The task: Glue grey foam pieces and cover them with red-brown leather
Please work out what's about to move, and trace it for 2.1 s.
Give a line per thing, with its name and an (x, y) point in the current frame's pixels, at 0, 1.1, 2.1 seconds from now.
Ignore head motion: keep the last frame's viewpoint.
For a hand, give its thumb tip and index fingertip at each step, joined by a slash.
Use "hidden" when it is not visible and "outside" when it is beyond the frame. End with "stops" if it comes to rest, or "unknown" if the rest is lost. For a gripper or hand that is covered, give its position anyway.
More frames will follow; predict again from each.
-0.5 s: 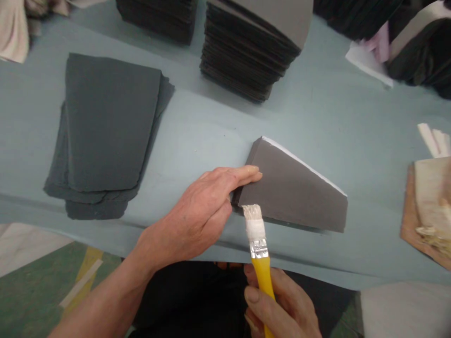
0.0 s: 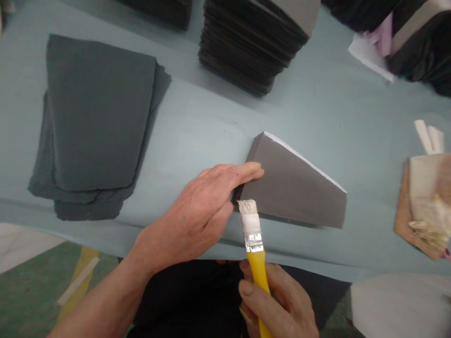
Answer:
yellow-handled glue brush: hidden (277, 279) (289, 284)
left hand: (223, 199)/(264, 175) (227, 195)/(262, 168) (229, 191)/(261, 165)

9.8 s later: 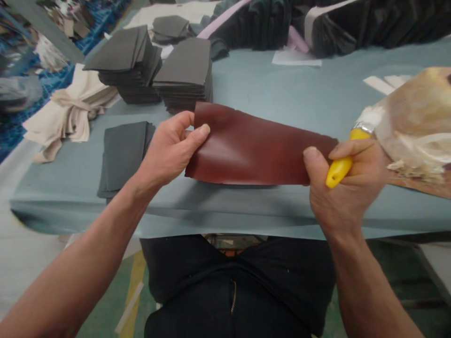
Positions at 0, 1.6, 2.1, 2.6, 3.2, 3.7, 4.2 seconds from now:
yellow-handled glue brush: (354, 146) (310, 167) (312, 164) (309, 150) (310, 145) (315, 145) (318, 145)
red-brown leather piece: (259, 150) (253, 161) (254, 160) (251, 159) (249, 159) (239, 157) (237, 157)
left hand: (219, 125)/(212, 131) (213, 161)/(200, 165) (214, 160)/(201, 165) (214, 161)/(201, 165) (213, 161)/(203, 164) (212, 158)/(203, 161) (206, 159)/(197, 158)
right hand: (310, 148)/(327, 161) (284, 158)/(309, 162) (287, 161)/(306, 162) (285, 160)/(304, 163) (285, 158)/(299, 158) stops

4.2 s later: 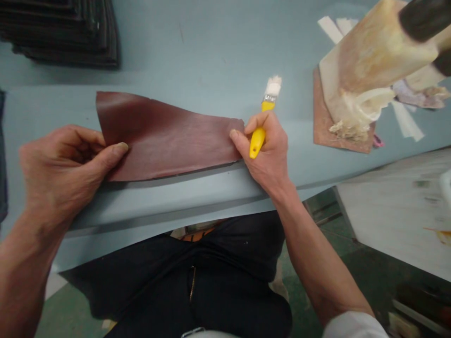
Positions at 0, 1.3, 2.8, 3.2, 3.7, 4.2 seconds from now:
yellow-handled glue brush: (266, 115) (266, 115) (305, 107) (216, 153) (213, 156) (212, 156)
red-brown leather piece: (169, 141) (169, 140) (179, 147) (173, 145) (172, 145) (181, 144)
left hand: (122, 149)/(110, 148) (121, 147)/(110, 148) (122, 150)/(115, 159) (121, 150)/(117, 161) (137, 181)/(147, 158) (169, 163)/(166, 126)
right hand: (232, 133)/(247, 137) (234, 136)/(246, 138) (234, 140)/(251, 141) (187, 175)/(189, 181) (185, 178)/(188, 181) (188, 176)/(189, 181)

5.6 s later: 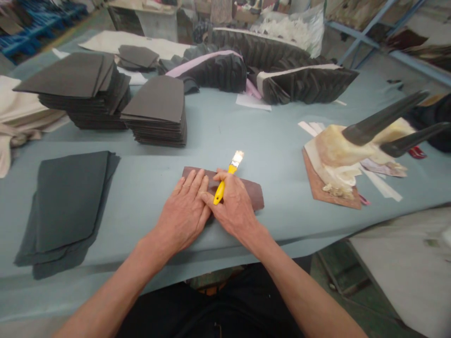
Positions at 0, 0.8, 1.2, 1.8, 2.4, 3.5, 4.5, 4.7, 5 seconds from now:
yellow-handled glue brush: (228, 177) (260, 180) (260, 180) (263, 182) (260, 176) (218, 190) (215, 186) stops
red-brown leather piece: (221, 191) (227, 194) (228, 196) (221, 194) (215, 195) (208, 197) (212, 194) (212, 194) (215, 196)
left hand: (208, 202)/(207, 179) (217, 202)/(215, 179) (234, 202)/(231, 178) (199, 194)/(193, 170) (191, 194)/(193, 173) (185, 196)/(195, 185) (184, 197)/(191, 189) (183, 198)/(191, 192) (182, 217)/(185, 209)
right hand: (203, 191)/(213, 180) (241, 194)/(244, 187) (243, 193)/(244, 186) (245, 195)/(247, 188) (236, 198)/(241, 186) (199, 220)/(204, 205) (189, 212)/(199, 197) (188, 214)/(199, 198) (196, 210)/(198, 198)

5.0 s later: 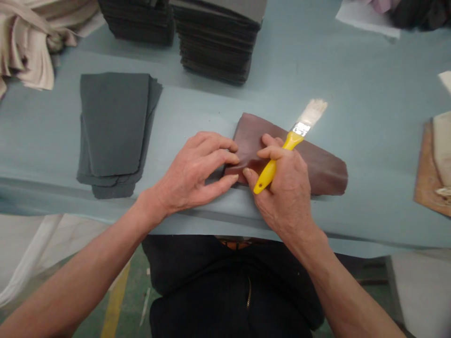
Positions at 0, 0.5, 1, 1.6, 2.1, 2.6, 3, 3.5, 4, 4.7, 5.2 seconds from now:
yellow-handled glue brush: (289, 146) (287, 145) (265, 176) (357, 157) (339, 160) (350, 161) (393, 183) (390, 168) (391, 164) (402, 155) (404, 156)
red-brown leather piece: (285, 160) (287, 158) (289, 160) (291, 162) (287, 159) (281, 158) (283, 158) (297, 158) (301, 159) (300, 153) (299, 152)
left hand: (234, 175)/(240, 167) (233, 181)/(233, 178) (230, 181)/(230, 178) (269, 171)/(280, 151) (277, 166)/(272, 129) (265, 154)/(257, 120) (273, 154)/(274, 116) (300, 172)/(306, 134) (313, 183)/(324, 142) (311, 184)/(325, 141) (318, 185)/(333, 133)
right hand: (249, 171)/(257, 157) (250, 169)/(254, 160) (245, 192)/(237, 195) (307, 172)/(312, 162) (302, 171)/(304, 165) (315, 172)/(318, 166) (356, 180)/(359, 180) (342, 173)/(357, 169) (346, 168)/(362, 163) (357, 155)/(374, 152) (359, 157)/(376, 153)

